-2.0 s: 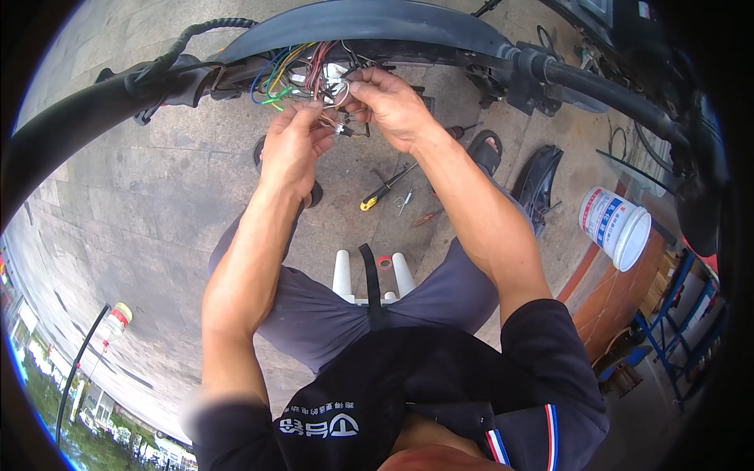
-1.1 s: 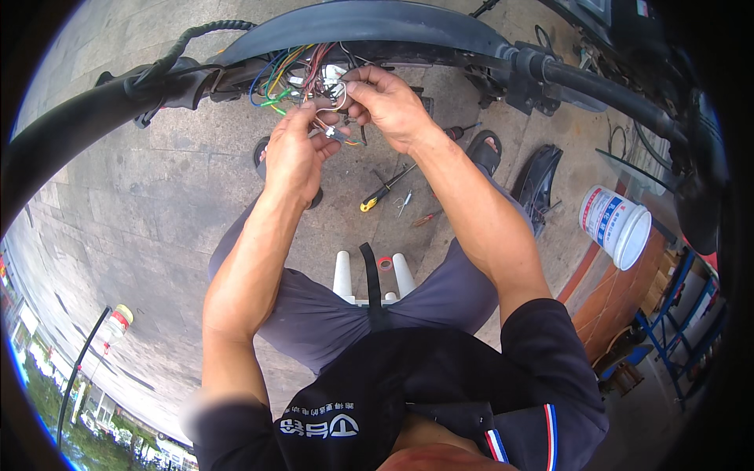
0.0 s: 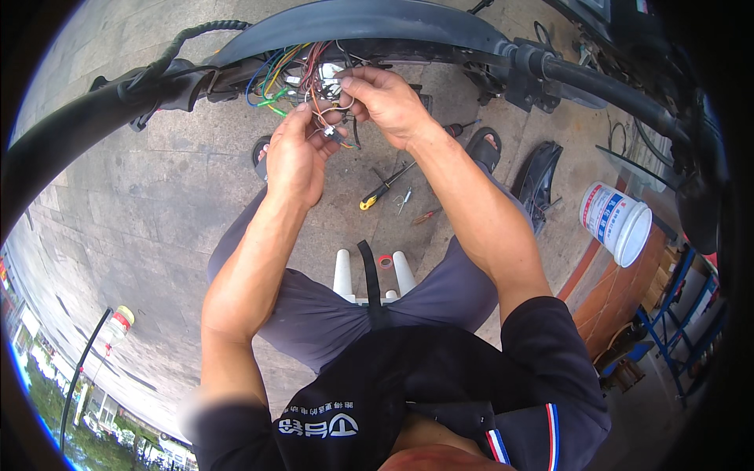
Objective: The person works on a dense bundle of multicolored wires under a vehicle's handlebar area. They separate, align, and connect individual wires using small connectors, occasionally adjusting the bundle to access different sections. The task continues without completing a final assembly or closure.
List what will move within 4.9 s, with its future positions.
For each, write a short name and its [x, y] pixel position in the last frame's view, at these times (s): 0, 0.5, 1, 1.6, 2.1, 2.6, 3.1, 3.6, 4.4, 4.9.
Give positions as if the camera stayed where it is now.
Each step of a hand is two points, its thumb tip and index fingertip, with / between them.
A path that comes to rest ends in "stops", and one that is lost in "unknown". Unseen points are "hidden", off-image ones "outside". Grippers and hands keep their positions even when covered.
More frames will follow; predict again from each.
left hand: [303, 108]/[325, 106] [295, 108]/[324, 105] [338, 112]/[338, 102] [285, 88]/[291, 92] [288, 81]/[292, 82] [272, 76]/[277, 76] [268, 77]/[274, 75] [268, 77]/[273, 73] [255, 78]/[258, 76] [291, 85]/[272, 73]

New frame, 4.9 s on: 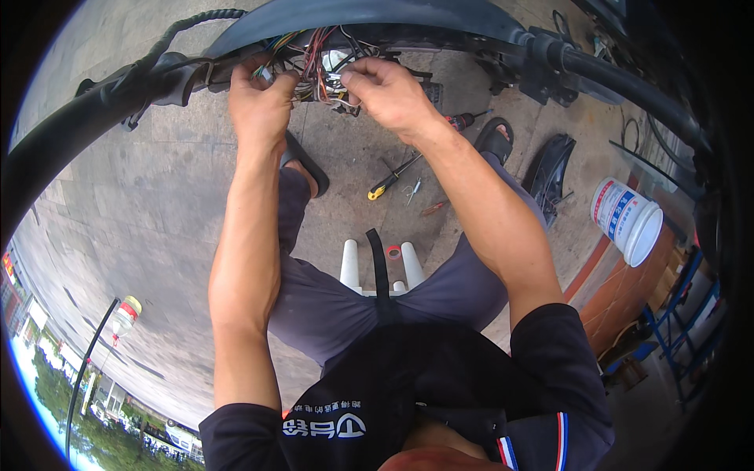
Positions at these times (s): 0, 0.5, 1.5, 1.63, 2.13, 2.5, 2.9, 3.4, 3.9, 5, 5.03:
left hand: [293, 75]/[274, 63] [288, 68]/[287, 66] [281, 69]/[282, 67] [284, 72]/[284, 72] [281, 68]/[281, 70] [277, 65]/[278, 65] [268, 65]/[274, 64] [267, 76]/[274, 62] [284, 72]/[280, 70] [272, 80]/[269, 80] [270, 80]/[267, 80]

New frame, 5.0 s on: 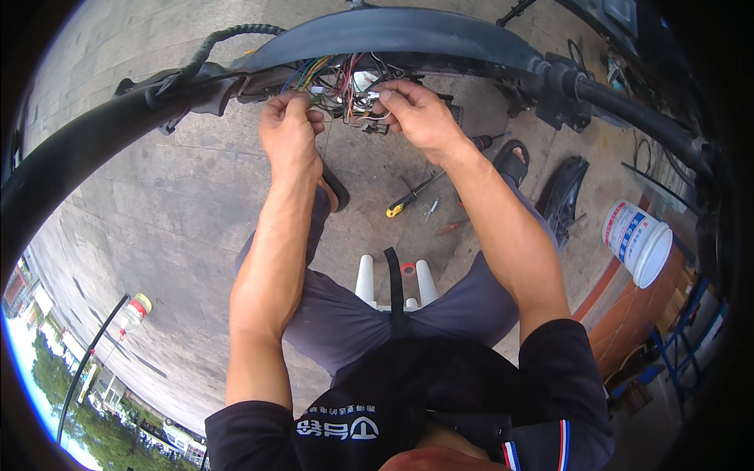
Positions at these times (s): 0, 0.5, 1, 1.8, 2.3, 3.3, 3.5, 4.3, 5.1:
left hand: [302, 96]/[298, 95] [308, 91]/[312, 94] [312, 104]/[309, 97] [299, 96]/[299, 94] [294, 93]/[296, 94] [365, 129]/[360, 120] [371, 121]/[369, 108] [332, 108]/[336, 107] [336, 106]/[341, 107]
right hand: [382, 93]/[373, 93] [387, 89]/[379, 93] [388, 91]/[379, 93] [393, 86]/[386, 87] [386, 106]/[385, 88] [377, 103]/[382, 88] [382, 98]/[383, 89] [383, 111]/[380, 94] [380, 127]/[375, 101]

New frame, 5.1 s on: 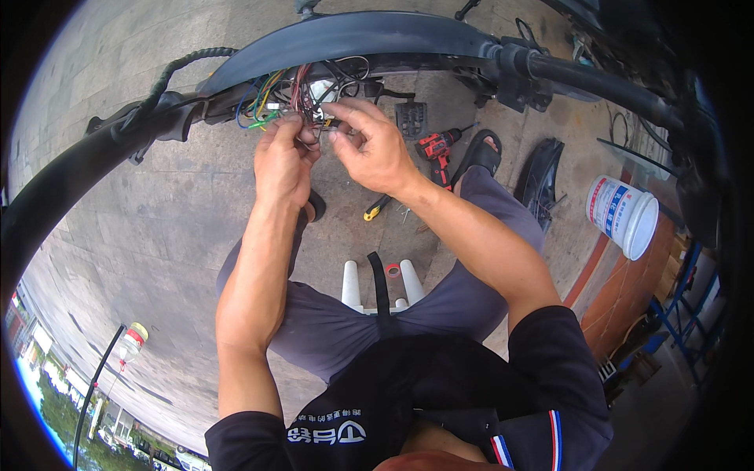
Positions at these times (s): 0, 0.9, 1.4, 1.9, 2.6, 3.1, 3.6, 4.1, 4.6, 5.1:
left hand: [295, 118]/[300, 118] [315, 120]/[315, 115] [307, 125]/[307, 119] [312, 131]/[310, 124] [302, 134]/[310, 120] [306, 131]/[309, 122] [304, 129]/[307, 120] [293, 128]/[299, 118] stops
right hand: [338, 133]/[331, 108] [343, 149]/[343, 141] [348, 141]/[344, 133] [357, 118]/[351, 112] [358, 108]/[349, 109] [356, 109]/[348, 113] [345, 128]/[347, 133] [331, 136]/[333, 138] [342, 129]/[336, 129] [353, 116]/[346, 118]

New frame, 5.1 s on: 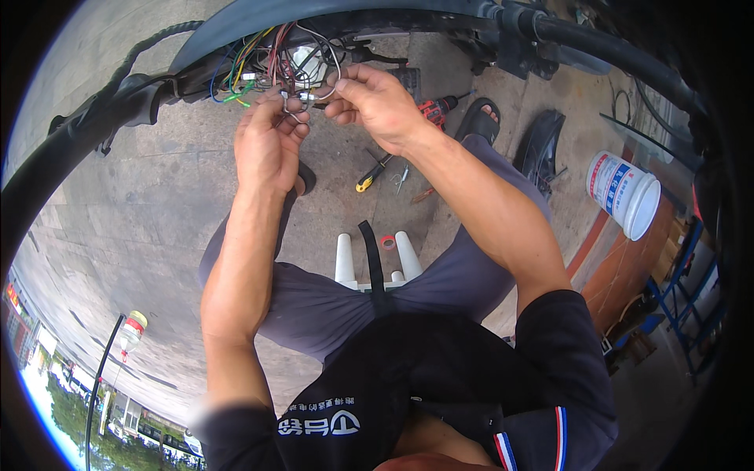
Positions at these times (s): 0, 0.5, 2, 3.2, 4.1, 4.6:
left hand: [275, 99]/[283, 92] [277, 100]/[285, 89] [288, 98]/[293, 88] [297, 95]/[294, 90] [295, 94]/[294, 90] [274, 94]/[289, 88]
right hand: [337, 82]/[329, 85] [356, 67]/[347, 68] [337, 88]/[335, 81] [331, 94]/[333, 81] [331, 96]/[332, 87] [341, 84]/[338, 76]

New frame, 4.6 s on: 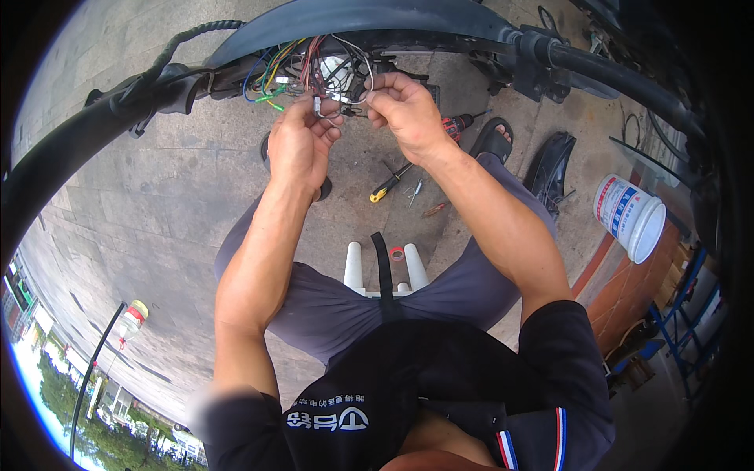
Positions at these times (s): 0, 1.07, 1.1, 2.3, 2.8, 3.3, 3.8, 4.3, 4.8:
multicolored wire bundle with connectors: [310, 73] [307, 74] [308, 75] [308, 73] [310, 72] [311, 72] [327, 72] [324, 75] [319, 68]
left hand: [304, 99]/[318, 95] [328, 97]/[327, 97] [327, 97]/[327, 96] [322, 100]/[322, 96] unknown
right hand: [368, 95]/[366, 88] [360, 95]/[364, 92] [359, 94]/[363, 91] [349, 111]/[347, 98] [346, 109]/[346, 101] [364, 87]/[362, 83] [368, 55]/[369, 54] [375, 51]/[373, 49] [388, 54]/[385, 51]

